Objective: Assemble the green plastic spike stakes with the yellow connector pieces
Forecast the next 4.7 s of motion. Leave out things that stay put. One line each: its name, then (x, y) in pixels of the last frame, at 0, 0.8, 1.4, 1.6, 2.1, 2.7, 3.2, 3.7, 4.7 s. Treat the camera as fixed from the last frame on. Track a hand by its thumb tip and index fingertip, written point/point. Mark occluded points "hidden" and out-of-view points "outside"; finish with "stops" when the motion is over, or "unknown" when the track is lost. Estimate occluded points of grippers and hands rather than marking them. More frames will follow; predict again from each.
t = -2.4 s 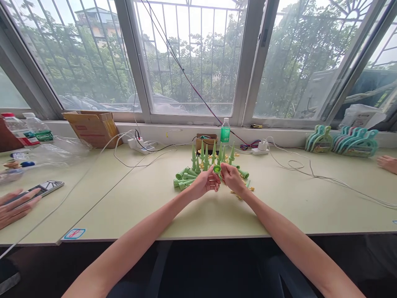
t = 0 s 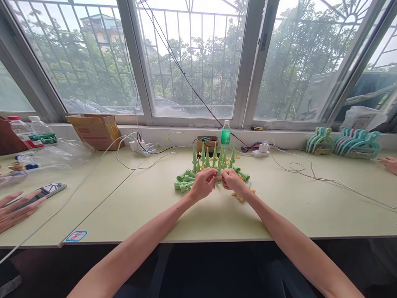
green plastic spike stake: (219, 171) (217, 175) (217, 175) (217, 175) (218, 173) (217, 176) (217, 176) (215, 175) (215, 182)
left hand: (221, 177)/(221, 176) (219, 174)/(213, 178) (218, 174)/(212, 178) (221, 176)/(215, 179) (221, 176)/(216, 180) (220, 171)/(218, 177) (219, 173)/(216, 180) (217, 173)/(217, 181) (219, 176)/(216, 174)
right hand: (218, 171)/(228, 178) (218, 168)/(226, 179) (218, 169)/(226, 178) (219, 168)/(227, 179) (220, 168)/(228, 180) (218, 170)/(226, 179) (213, 176)/(224, 182) (213, 178)/(219, 184) (223, 171)/(225, 176)

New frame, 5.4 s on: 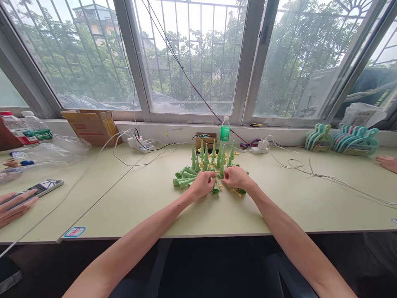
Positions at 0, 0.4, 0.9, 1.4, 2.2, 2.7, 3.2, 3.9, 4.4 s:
green plastic spike stake: (215, 187) (215, 187) (215, 187) (215, 187) (216, 191) (216, 186) (210, 173) stops
left hand: (215, 179)/(218, 182) (215, 177)/(216, 180) (214, 177)/(217, 181) (218, 177)/(216, 183) (220, 185)/(216, 189) (219, 181)/(223, 182) (212, 169)/(214, 170) stops
right hand: (223, 180)/(228, 182) (224, 181)/(226, 183) (217, 175)/(219, 178) (222, 171)/(223, 173) (220, 169)/(220, 173) (221, 166)/(222, 172) (220, 165)/(221, 171) (220, 166)/(221, 172) (217, 168)/(216, 171)

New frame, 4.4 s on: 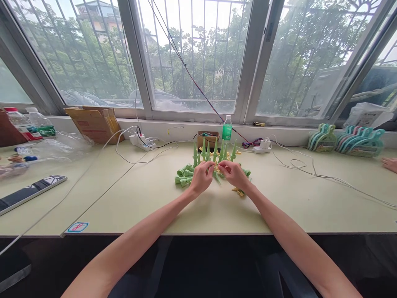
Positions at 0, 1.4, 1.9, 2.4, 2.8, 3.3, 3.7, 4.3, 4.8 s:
left hand: (214, 166)/(217, 166) (218, 173)/(219, 166) stops
right hand: (219, 167)/(218, 170) (218, 166)/(219, 171) (221, 163)/(226, 174) (218, 166)/(224, 175) (218, 167)/(220, 171) (219, 167)/(220, 170) (219, 166)/(225, 175) (219, 167)/(226, 176) (219, 168)/(223, 173)

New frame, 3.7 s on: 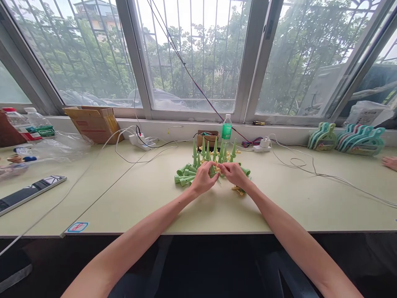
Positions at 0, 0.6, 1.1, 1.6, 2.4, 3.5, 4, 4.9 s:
green plastic spike stake: (213, 171) (213, 173) (213, 171) (214, 171) (217, 168) (198, 154) hidden hidden
left hand: (218, 174)/(218, 167) (220, 175)/(219, 169) (219, 174)/(218, 167) (220, 175)/(219, 167) (221, 177)/(216, 156) (205, 155)/(201, 150) (213, 150)/(210, 152) (212, 153)/(211, 155)
right hand: (219, 165)/(225, 174) (219, 166)/(226, 176) (219, 167)/(223, 173) (219, 166)/(227, 175) (228, 157)/(225, 164) (235, 149)/(232, 154) (228, 150)/(226, 154) (223, 153)/(222, 157)

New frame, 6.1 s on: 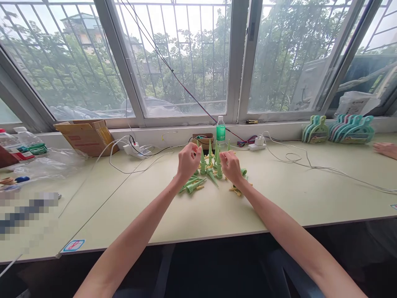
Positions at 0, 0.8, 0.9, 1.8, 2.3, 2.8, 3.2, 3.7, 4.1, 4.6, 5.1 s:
green plastic spike stake: (237, 188) (237, 188) (237, 188) (237, 188) (237, 188) (237, 188) (239, 186) (250, 184) (248, 184) (242, 187) hidden
left hand: (202, 148)/(199, 150) (203, 182)/(201, 185) (203, 183)/(201, 186) (206, 178)/(204, 185) (207, 179)/(203, 186) (207, 179)/(206, 185) (244, 193)/(234, 185) (260, 192)/(249, 186) (253, 190)/(250, 189) (249, 197)/(245, 195) (249, 195)/(248, 199)
right hand: (221, 154)/(219, 159) (219, 160)/(219, 160) (210, 170)/(210, 173) (236, 165)/(235, 162) (241, 174)/(233, 172) (244, 171)/(234, 169) (245, 176)/(236, 173) (253, 175)/(246, 177) (252, 177)/(247, 180) (240, 173)/(236, 171) (218, 173)/(223, 172)

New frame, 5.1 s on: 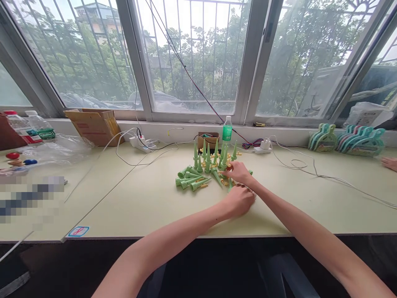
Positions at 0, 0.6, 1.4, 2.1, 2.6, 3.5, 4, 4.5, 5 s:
green plastic spike stake: hidden hidden hidden (242, 187) (226, 191) stops
left hand: (252, 198)/(250, 201) (252, 199)/(249, 203) (245, 196)/(243, 202) (246, 198)/(243, 197) (207, 177)/(201, 180) (209, 169)/(206, 172) (214, 175)/(210, 177) (215, 178)/(210, 180) (215, 178)/(209, 181)
right hand: (222, 172)/(227, 173) (224, 171)/(225, 174) (233, 166)/(232, 168) (237, 166)/(238, 161) (219, 167)/(219, 171) (221, 175)/(226, 180) (224, 192)/(222, 191) (224, 193)/(222, 193) (219, 190)/(219, 193)

